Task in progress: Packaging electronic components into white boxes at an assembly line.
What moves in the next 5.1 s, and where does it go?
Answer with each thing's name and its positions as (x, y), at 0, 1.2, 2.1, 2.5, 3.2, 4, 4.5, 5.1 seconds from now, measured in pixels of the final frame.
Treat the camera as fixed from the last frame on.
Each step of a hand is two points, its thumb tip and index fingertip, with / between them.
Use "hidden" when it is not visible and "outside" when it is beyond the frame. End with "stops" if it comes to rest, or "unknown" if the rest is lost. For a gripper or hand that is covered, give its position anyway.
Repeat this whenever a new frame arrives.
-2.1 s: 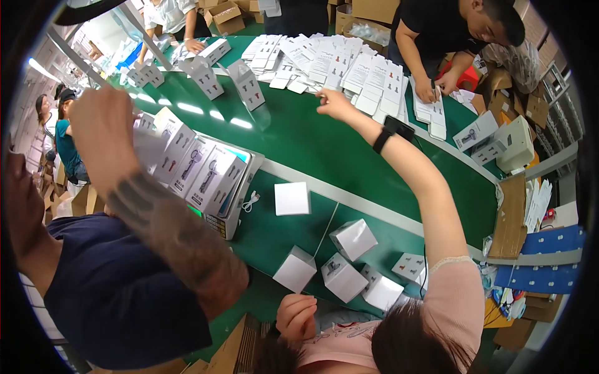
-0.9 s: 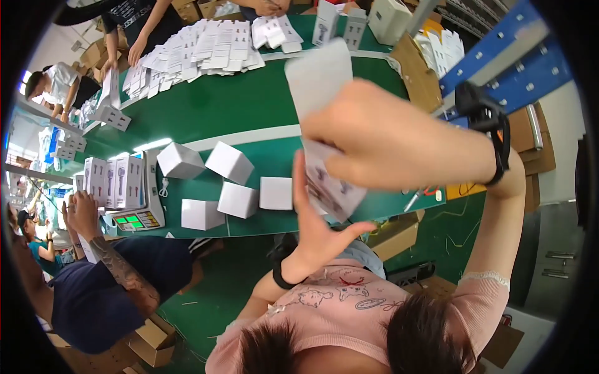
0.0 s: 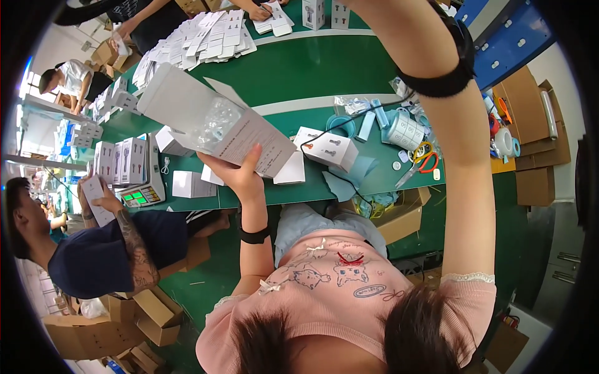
white product box: (229, 131) (400, 139) (399, 147) (403, 149) (403, 149) (402, 149) (398, 150) (400, 133)
left hand: (258, 145)/(204, 132) (395, 172)/(379, 126) (387, 156)/(391, 132) (389, 158)/(390, 133) (387, 165)/(401, 151) (386, 167)/(400, 154) (384, 170)/(398, 155) (389, 157)/(374, 126)
right hand: outside (398, 172)/(410, 138) (392, 165)/(394, 156) (411, 156)/(433, 135) (401, 170)/(403, 154) (398, 171)/(399, 162) (396, 175)/(397, 165) (368, 180)/(368, 166)

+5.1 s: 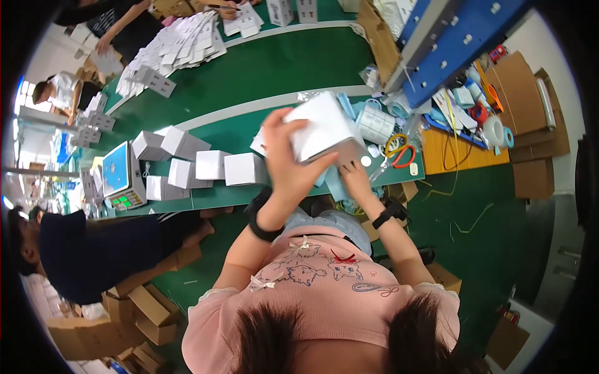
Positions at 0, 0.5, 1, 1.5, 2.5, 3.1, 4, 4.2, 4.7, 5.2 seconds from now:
white product box: (326, 129) (182, 98) (198, 105) (187, 119) (170, 119) (170, 119) hidden hidden hidden hidden
white product box: (260, 143) (260, 145) (205, 105) (193, 114) (201, 116) stops
white product box: (245, 169) (245, 169) (245, 169) (245, 169) (223, 145) (204, 146) stops
white product box: (212, 165) (212, 165) (212, 165) (212, 165) (199, 155) (181, 155) stops
left hand: (331, 154)/(305, 123) (195, 101)/(166, 77) (205, 107)/(191, 88) (192, 120)/(180, 105) (198, 193)/(185, 184) (287, 179)/(280, 160) (249, 199)/(243, 191) (241, 200)/(235, 193) (240, 157)/(224, 135) (228, 116)/(211, 86)
right hand: (338, 177)/(337, 163) (294, 170)/(288, 140) (230, 113)/(211, 88) (210, 126)/(196, 107) (233, 162)/(237, 128) (271, 170)/(265, 146) (248, 111)/(236, 90) outside (144, 32)/(145, 31) (132, 64)/(127, 62)

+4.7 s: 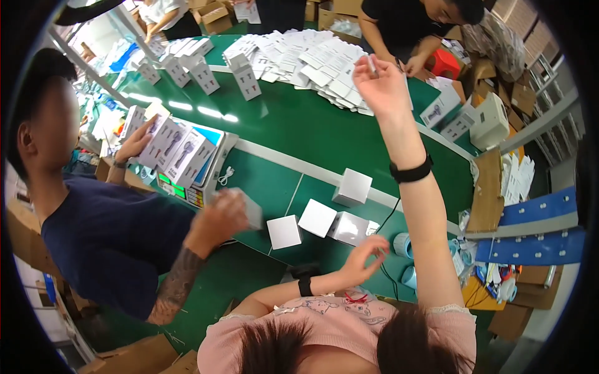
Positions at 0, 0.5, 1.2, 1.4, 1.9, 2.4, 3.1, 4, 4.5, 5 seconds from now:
white product box: (244, 77) (244, 77) (269, 77) (290, 68) (434, 263) (389, 256) (379, 255) (386, 256) (381, 258) (393, 256)
left hand: (382, 263)/(388, 243) (418, 246)/(411, 198) (342, 273)/(345, 257) (347, 272)/(354, 258) (407, 289)/(400, 244) (382, 275)/(373, 233) (369, 260)/(373, 245) (372, 269)/(383, 259) (369, 272)/(380, 265) (363, 270)/(371, 264)
right hand: (377, 60)/(373, 56) (358, 93)/(351, 81) (275, 72)/(272, 70) (303, 49)/(304, 45) (434, 239)/(443, 235) (440, 277)/(447, 264) (380, 265)/(385, 255) (382, 269)/(384, 261) (382, 274)/(382, 267) (388, 270)/(400, 241)

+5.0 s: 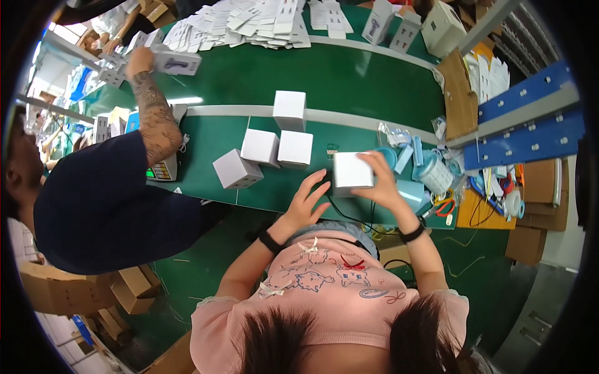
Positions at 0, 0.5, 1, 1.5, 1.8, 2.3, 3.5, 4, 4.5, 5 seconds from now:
white product box: (290, 110) (290, 110) (290, 110) (290, 110) (290, 110) (286, 111) (238, 128) stops
white product box: (295, 150) (295, 150) (295, 150) (293, 151) (235, 150) (212, 147) stops
white product box: (260, 148) (260, 148) (260, 148) (260, 148) (202, 152) (189, 155) stops
white product box: (237, 170) (237, 170) (240, 174) (206, 173) (192, 165) (184, 161) hidden hidden hidden hidden
white product box: (354, 174) (219, 82) (215, 130) (215, 130) (215, 130) (215, 130) (215, 130) hidden hidden hidden
white product box: hidden (150, 55) (150, 55) (150, 55) (150, 55) (150, 55) (150, 55) (227, 59) (297, 124) (284, 136)
left hand: (325, 196)/(331, 187) (294, 195)/(297, 191) (255, 183)/(227, 174) (219, 183)/(210, 184) (208, 175)/(198, 174) (226, 191)/(211, 189) (296, 181)/(295, 171) (303, 131)/(269, 110) (309, 162)/(280, 128) (301, 164)/(289, 140)
right hand: (356, 193)/(358, 156) (230, 92)/(220, 52) (245, 125)/(236, 94) (295, 176)/(298, 161) (249, 171)/(261, 143) (310, 105)/(310, 107) (218, 39)/(209, 31) (278, 73)/(281, 70) (332, 125)/(328, 115) (308, 156)/(305, 139)

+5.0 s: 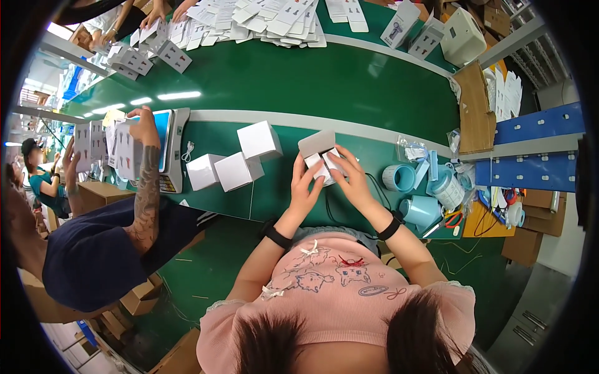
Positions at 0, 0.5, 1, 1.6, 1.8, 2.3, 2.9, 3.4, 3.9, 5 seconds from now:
white product box: (321, 162) (328, 165) (324, 162) (326, 166) (330, 165) (280, 166) (280, 168) (276, 163) (264, 153) (265, 154)
white product box: (174, 56) (174, 56) (174, 56) (174, 56) (174, 56) (174, 56) (209, 42) (339, 128) (329, 149) (335, 141)
left hand: (323, 179)/(314, 154) (325, 182)/(327, 166) (324, 179)/(326, 161) (324, 182)/(330, 173) (325, 180)/(330, 171) (295, 186)/(289, 176) (298, 192)/(299, 174) (291, 179)/(292, 164) (272, 162)/(276, 152) (334, 158)/(332, 137)
right hand: (333, 172)/(330, 154) (346, 178)/(338, 156) (340, 174)/(329, 164) (346, 175)/(333, 169) (348, 176)/(335, 169) (287, 52)/(275, 34) (225, 30)/(223, 31) (372, 103)/(370, 98) (322, 156)/(330, 157) (342, 160)/(342, 141)

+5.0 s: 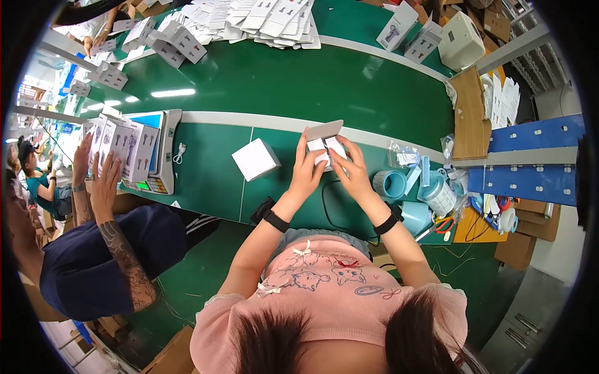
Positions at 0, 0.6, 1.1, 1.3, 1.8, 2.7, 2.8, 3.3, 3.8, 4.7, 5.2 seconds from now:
white product box: (256, 159) (256, 159) (256, 159) (256, 159) (256, 159) (243, 150) (225, 147) (214, 147) stops
white product box: (324, 150) (331, 153) (331, 150) (331, 152) (331, 152) (277, 147) (261, 149) (251, 157) stops
white product box: (187, 43) (187, 43) (187, 43) (187, 43) (187, 43) (187, 43) (187, 43) (219, 24) (243, 62) (302, 137) (326, 162)
white product box: (168, 51) (168, 51) (168, 51) (168, 51) (168, 51) (168, 51) (168, 51) (168, 51) (168, 51) (353, 96) (361, 147)
left hand: (325, 163)/(323, 143) (329, 173)/(329, 155) (328, 169)/(332, 155) (328, 169)/(332, 156) (325, 169)/(330, 158) (251, 165)/(233, 136) (241, 161)/(220, 135) (231, 143)/(208, 114) (339, 145)/(295, 111) (316, 178)/(282, 143) (317, 174)/(302, 145)
right hand: (333, 166)/(333, 147) (342, 170)/(334, 153) (343, 165)/(335, 154) (344, 166)/(336, 155) (347, 165)/(337, 158) (285, 166)/(293, 120) (279, 163)/(289, 118) (260, 30)/(250, 23) (314, 124)/(319, 123) (378, 94)/(375, 87) (356, 152)/(357, 144)

